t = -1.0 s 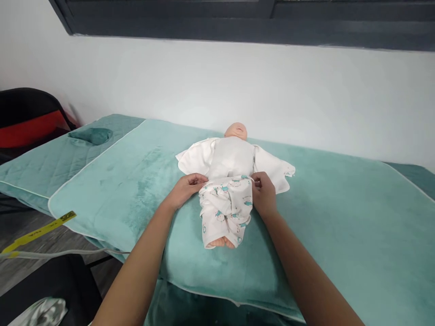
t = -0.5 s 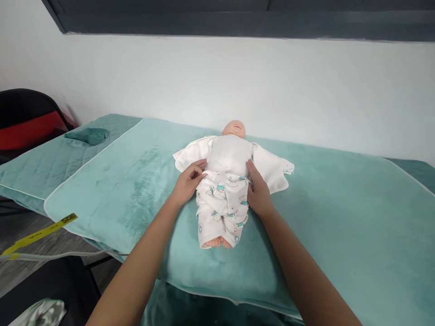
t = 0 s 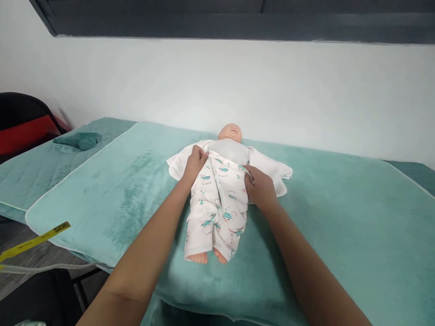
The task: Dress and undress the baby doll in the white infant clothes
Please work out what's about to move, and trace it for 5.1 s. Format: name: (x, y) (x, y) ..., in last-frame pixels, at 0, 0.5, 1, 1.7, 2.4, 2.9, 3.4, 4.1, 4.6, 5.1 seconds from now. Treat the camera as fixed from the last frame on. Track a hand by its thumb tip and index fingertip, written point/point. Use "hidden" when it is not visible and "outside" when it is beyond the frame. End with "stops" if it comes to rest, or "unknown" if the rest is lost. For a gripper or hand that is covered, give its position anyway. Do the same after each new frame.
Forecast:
left hand: (206, 154)/(202, 156) (215, 154)/(212, 158) (212, 149)/(208, 149) (208, 169)/(209, 166) (211, 165)/(212, 167) (212, 164)/(208, 167) (210, 160)/(210, 160) (212, 156)/(212, 152) (209, 150)/(209, 152) (209, 144)/(209, 147)
right hand: (249, 175)/(242, 167) (242, 159)/(241, 161) (240, 148)/(244, 152) (248, 165)/(249, 172) (246, 169)/(250, 176) (242, 173)/(245, 170) (242, 164)/(245, 164) (244, 160)/(245, 165) (245, 160)/(246, 162) (244, 146)/(247, 153)

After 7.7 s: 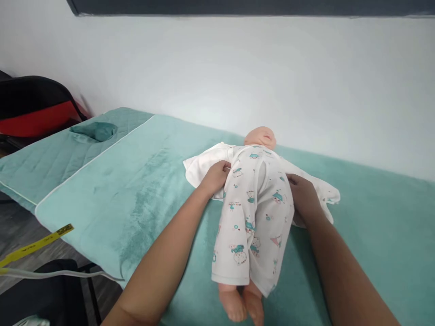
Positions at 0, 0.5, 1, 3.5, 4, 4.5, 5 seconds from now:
baby doll: (258, 176) (263, 177) (264, 176) (258, 172) (255, 171) (253, 190) (253, 190)
white patterned baby pants: (256, 215) (264, 218) (268, 219) (258, 211) (252, 205) (250, 221) (250, 229)
right hand: (281, 181)/(276, 181) (279, 192)/(273, 180) (280, 189)/(277, 186) unknown

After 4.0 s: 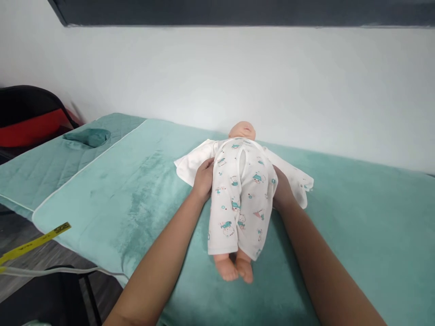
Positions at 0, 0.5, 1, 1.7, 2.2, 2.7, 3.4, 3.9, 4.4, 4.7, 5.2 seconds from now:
baby doll: (243, 167) (240, 186) stops
white patterned baby pants: (241, 197) (236, 209) (235, 216) (235, 228) (239, 231) (241, 240) stops
white patterned baby shirt: (243, 169) (243, 169) (243, 169) (243, 169) (243, 169) (243, 169) (241, 176) (242, 179) (242, 181) (243, 187) (241, 183)
left hand: (218, 164)/(222, 161) (206, 256)/(214, 237) (211, 264)/(210, 254) (219, 293)/(221, 272) (250, 291)/(260, 270) (262, 309)/(267, 305) (217, 204)/(222, 190) (223, 201)/(225, 186) (213, 197)/(214, 198) (201, 208)/(206, 214) (181, 176)/(175, 173)
right hand: (260, 173)/(259, 166) (242, 260)/(237, 244) (225, 267)/(223, 276) (256, 282)/(249, 262) (264, 286)/(261, 283) (276, 314)/(269, 309) (255, 212)/(251, 206) (274, 219)/(264, 225) (279, 219)/(267, 218) (283, 233)/(274, 234) (302, 206)/(306, 205)

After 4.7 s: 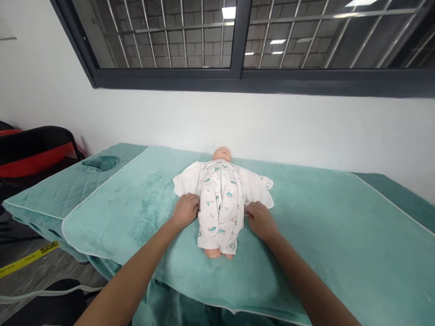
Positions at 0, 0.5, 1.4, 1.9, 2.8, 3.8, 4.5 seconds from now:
left hand: (194, 204)/(198, 208) (179, 184)/(175, 183) stops
right hand: (252, 215)/(246, 217) (264, 196)/(268, 197) (215, 163)/(214, 164) (207, 169)/(211, 167) (206, 162)/(207, 163) unknown

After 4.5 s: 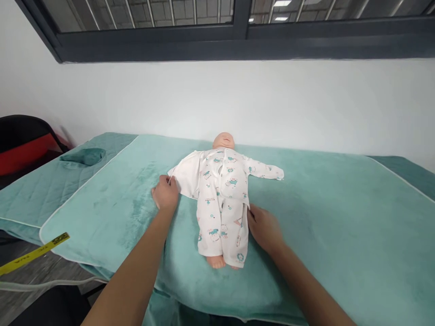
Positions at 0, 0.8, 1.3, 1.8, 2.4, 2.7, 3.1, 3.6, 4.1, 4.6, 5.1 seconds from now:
white patterned baby shirt: (223, 177) (223, 178) (224, 177) (224, 177) (223, 176) (221, 177) (217, 175) (217, 168) (221, 172) stops
left hand: (172, 179)/(170, 180) (172, 179)/(171, 181) (172, 179)/(170, 181) (172, 179)/(170, 181) (171, 178)/(169, 180) (172, 178)/(170, 180) (185, 175)/(186, 176) (233, 171)/(231, 176) (201, 201)/(207, 190) (195, 202)/(199, 201) (210, 194)/(214, 186)
right hand: (245, 211)/(247, 222) (281, 168)/(283, 171) (289, 165)/(291, 165) (267, 168)/(268, 159) (251, 164)/(251, 158) (210, 159)/(209, 161) (204, 158)/(203, 160) (216, 149)/(221, 146) (228, 147)/(227, 144) (226, 151)/(224, 146) (225, 151)/(220, 148)

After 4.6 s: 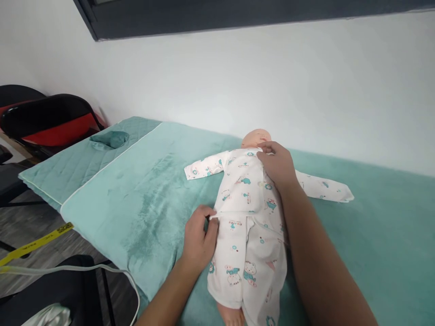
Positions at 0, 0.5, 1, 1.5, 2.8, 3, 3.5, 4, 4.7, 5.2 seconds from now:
left hand: (211, 218)/(216, 217) (232, 213)/(239, 203) (221, 192)/(224, 188) (186, 176)/(191, 165) (249, 149)/(255, 148) (259, 150)/(260, 153) (261, 148)/(261, 150) (259, 151)/(260, 155) stops
right hand: (261, 155)/(258, 148) (260, 156)/(252, 150) (262, 156)/(257, 149) (261, 157)/(259, 148) (269, 157)/(272, 163) (272, 154)/(269, 159) (268, 149)/(265, 152) stops

